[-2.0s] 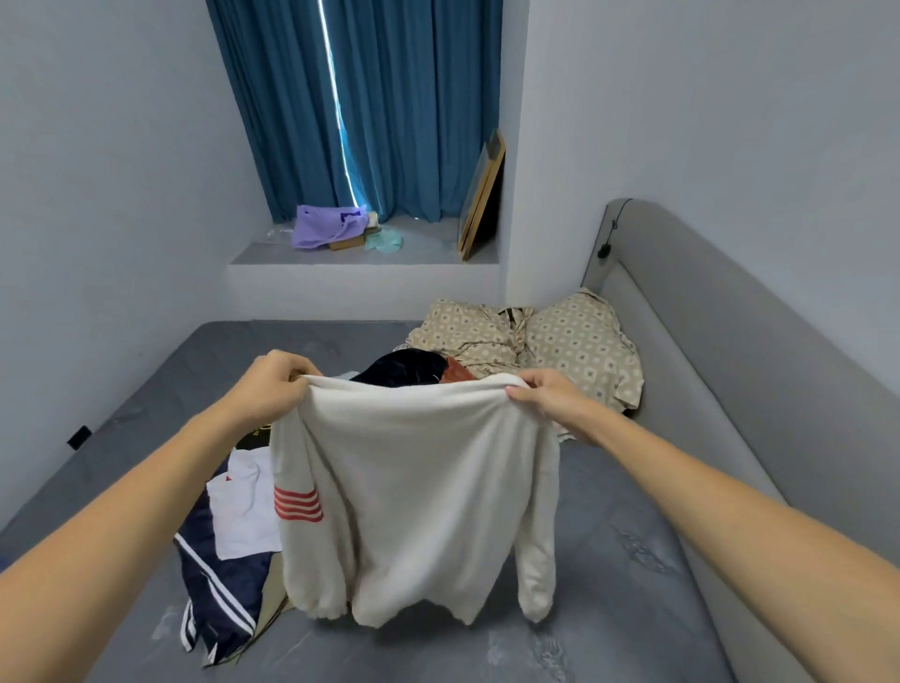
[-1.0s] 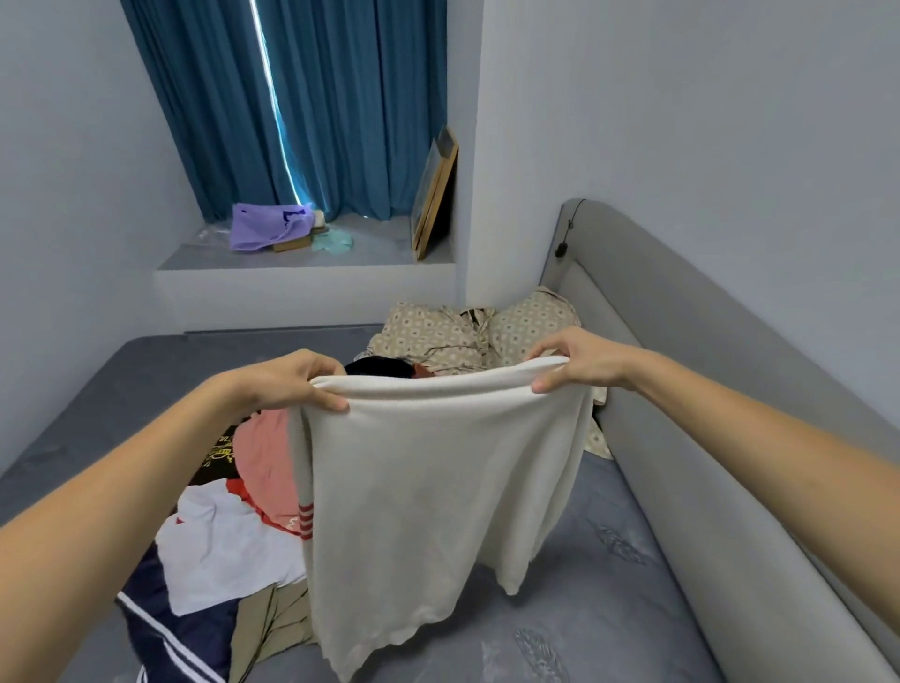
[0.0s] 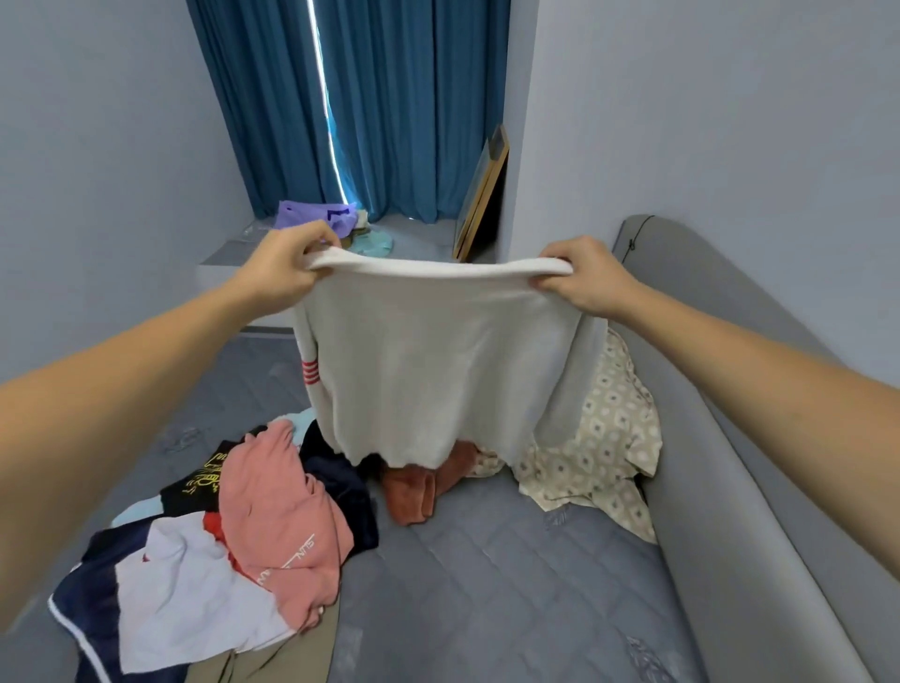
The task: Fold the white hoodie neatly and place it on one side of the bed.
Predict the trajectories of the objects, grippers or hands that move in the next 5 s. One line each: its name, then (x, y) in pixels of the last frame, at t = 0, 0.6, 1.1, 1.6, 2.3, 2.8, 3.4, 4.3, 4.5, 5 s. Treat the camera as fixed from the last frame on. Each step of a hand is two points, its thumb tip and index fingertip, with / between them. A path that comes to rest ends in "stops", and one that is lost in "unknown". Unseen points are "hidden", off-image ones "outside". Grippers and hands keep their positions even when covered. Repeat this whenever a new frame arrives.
white hoodie with red stripes: (443, 359) (435, 605) outside outside (439, 678) (418, 668) outside outside outside outside
left hand: (328, 273)/(333, 260) outside outside outside outside outside outside outside (230, 650)/(242, 653) (363, 547)/(372, 548)
right hand: (536, 286)/(538, 286) outside outside outside outside outside outside (479, 633)/(521, 669) (504, 624)/(529, 643) (488, 548)/(501, 558)

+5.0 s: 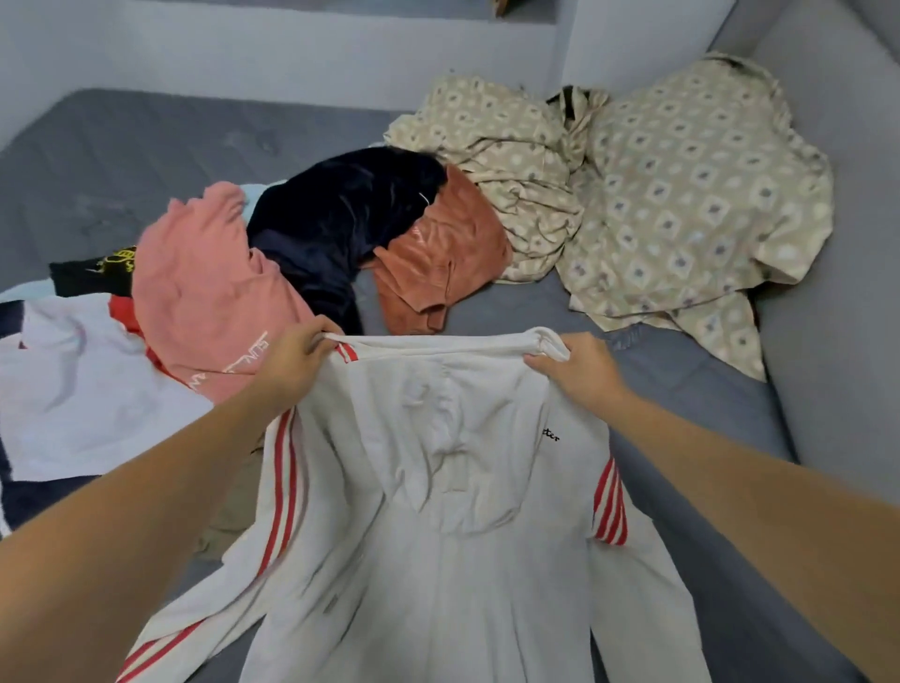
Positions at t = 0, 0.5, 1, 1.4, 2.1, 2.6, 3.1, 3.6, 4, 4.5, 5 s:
white hoodie with red stripes: (443, 542) (447, 512) (470, 510) (477, 499) (505, 503) (527, 507) (535, 514) (493, 517) (444, 529) (414, 535) (401, 530)
left hand: (330, 346)/(342, 347) (419, 344)/(435, 333) (518, 348)/(518, 351) (549, 362)/(548, 364) (623, 428)/(611, 419) (656, 424)/(641, 424) (648, 423)/(647, 426) (568, 377)/(571, 364) (364, 394)/(361, 371) (316, 419)/(320, 408) (265, 448)/(254, 460)
right hand: (529, 360)/(550, 373) (516, 366)/(525, 365) (548, 406)/(556, 404) (589, 418)/(585, 411) (640, 433)/(646, 438) (689, 473)/(691, 467) (718, 510)/(728, 500) (607, 435)/(614, 403) (403, 399)/(405, 368) (324, 410)/(321, 401) (319, 386)/(318, 388)

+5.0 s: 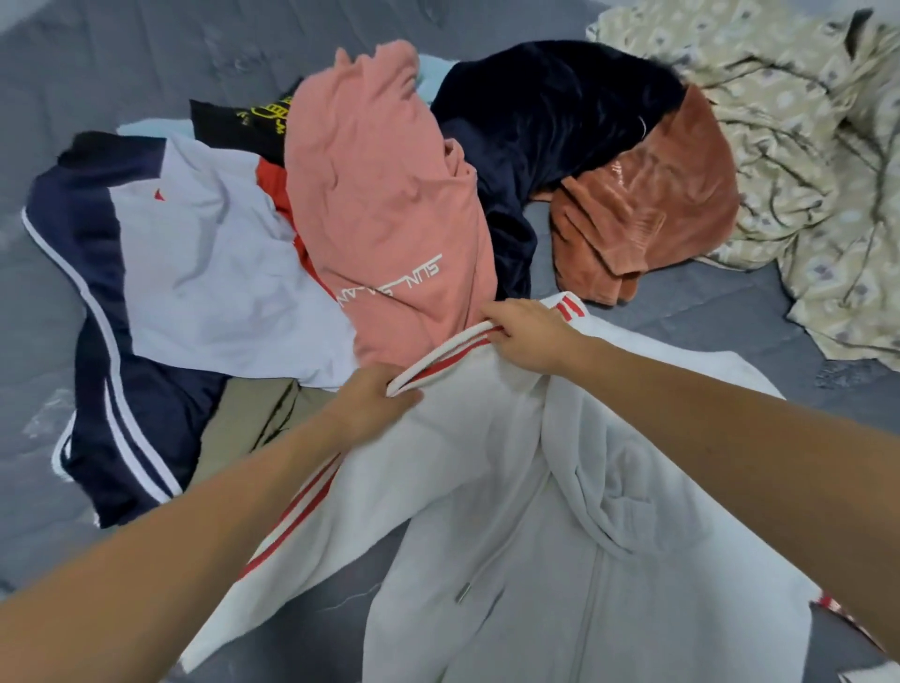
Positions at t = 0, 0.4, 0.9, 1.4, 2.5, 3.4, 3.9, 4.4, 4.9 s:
white hoodie with red stripes: (584, 549) (555, 535) (470, 486) (419, 457) (656, 575) (739, 582) (743, 604) (749, 613) (726, 582)
left hand: (416, 395)/(406, 407) (338, 394)/(334, 390) (208, 393)/(209, 383) (96, 349)/(101, 360) (757, 495)/(759, 444) (897, 650)/outside outside outside outside
right hand: (492, 337)/(489, 339) (418, 317)/(420, 324) (299, 349)/(316, 344) (271, 300)/(288, 306) (822, 528)/(845, 494) outside outside outside outside

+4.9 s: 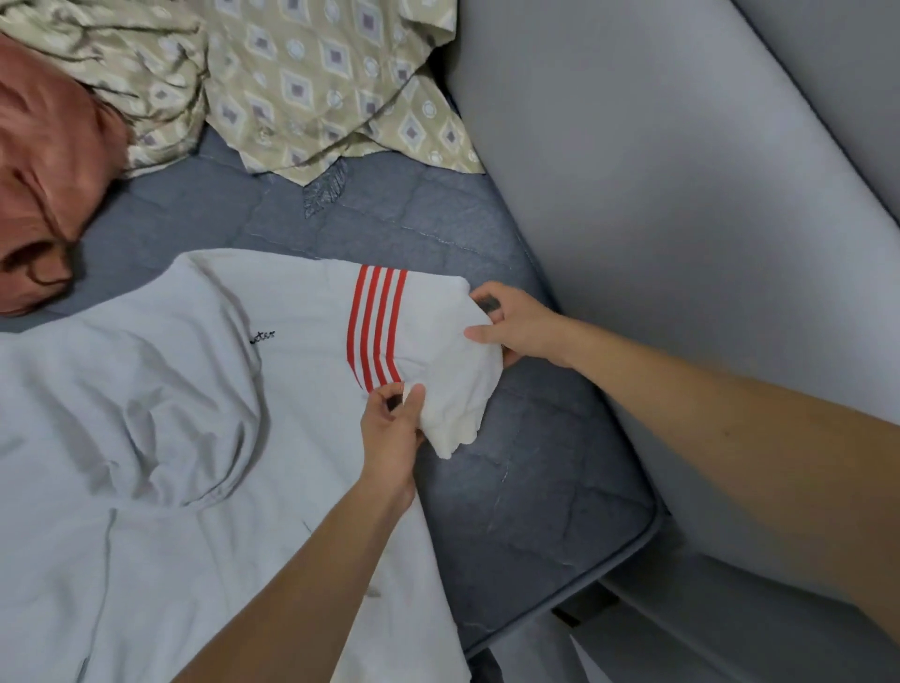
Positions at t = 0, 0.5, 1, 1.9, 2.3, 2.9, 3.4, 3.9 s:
white hoodie with red stripes: (211, 479) (139, 532) (91, 573) outside outside outside outside outside
left hand: (417, 383)/(411, 380) (223, 415)/(232, 411) outside outside outside outside outside outside
right hand: (466, 334)/(468, 309) (300, 328)/(276, 344) (14, 418)/outside outside outside outside outside outside

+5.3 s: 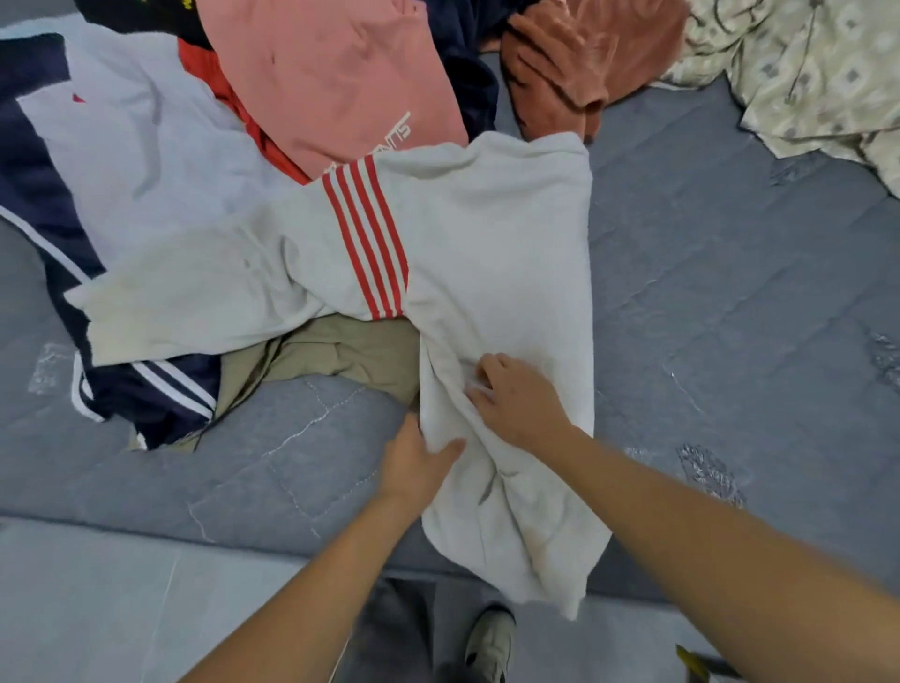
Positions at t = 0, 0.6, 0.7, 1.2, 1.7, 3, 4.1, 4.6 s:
white hoodie with red stripes: (478, 317) (493, 370) (493, 379) (486, 374) (472, 368) (421, 323) (479, 315) (474, 311)
left hand: (463, 436)/(441, 424) (434, 570)/(434, 584) (421, 580)/(413, 592) (416, 560)/(400, 568) (273, 462)/(245, 457) (113, 270)/(164, 284) (244, 235)/(208, 215) (269, 251)/(260, 269)
right hand: (470, 385)/(484, 381) (501, 546)/(508, 492) (474, 564)/(484, 499) (495, 557)/(498, 498) (357, 462)/(363, 392) (187, 284)/(193, 298) (361, 216)/(379, 208) (357, 239)/(357, 219)

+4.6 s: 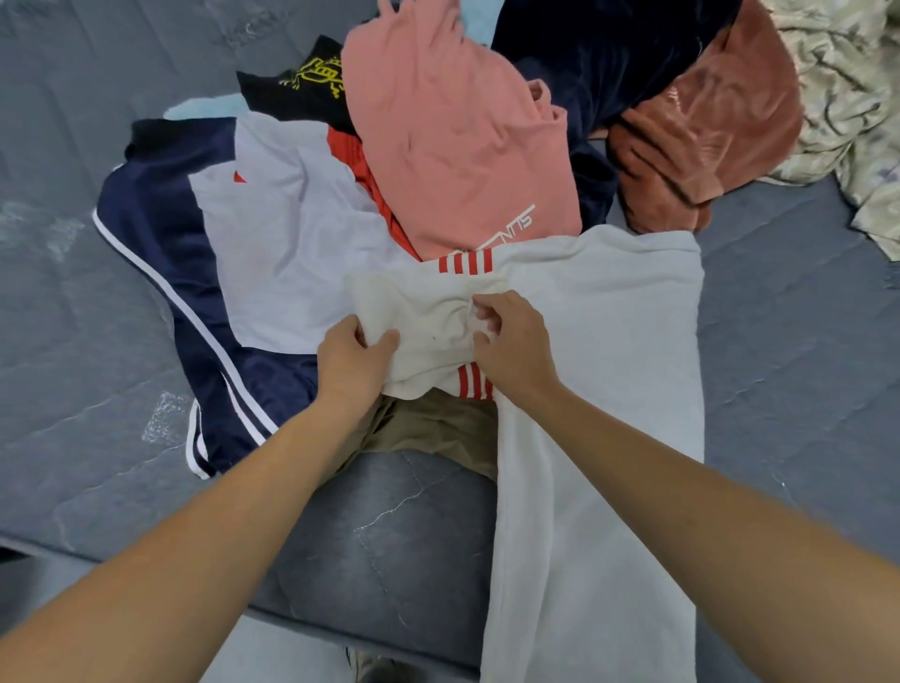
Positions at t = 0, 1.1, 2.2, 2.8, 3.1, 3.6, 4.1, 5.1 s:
white hoodie with red stripes: (591, 408) (600, 440) (610, 460) (628, 503) (642, 469) (619, 430) (636, 479) (658, 548)
left hand: (393, 331)/(381, 346) (635, 364)/(629, 312) (521, 642)/(510, 631) outside/(493, 674) (509, 588)/(508, 567) (541, 609)/(575, 544) (532, 667)/(589, 613) outside
right hand: (479, 325)/(478, 304) (721, 319)/(732, 292) (641, 661)/(691, 626) outside (752, 623)/(712, 621) (666, 609)/(649, 534) (765, 664)/(716, 602) outside

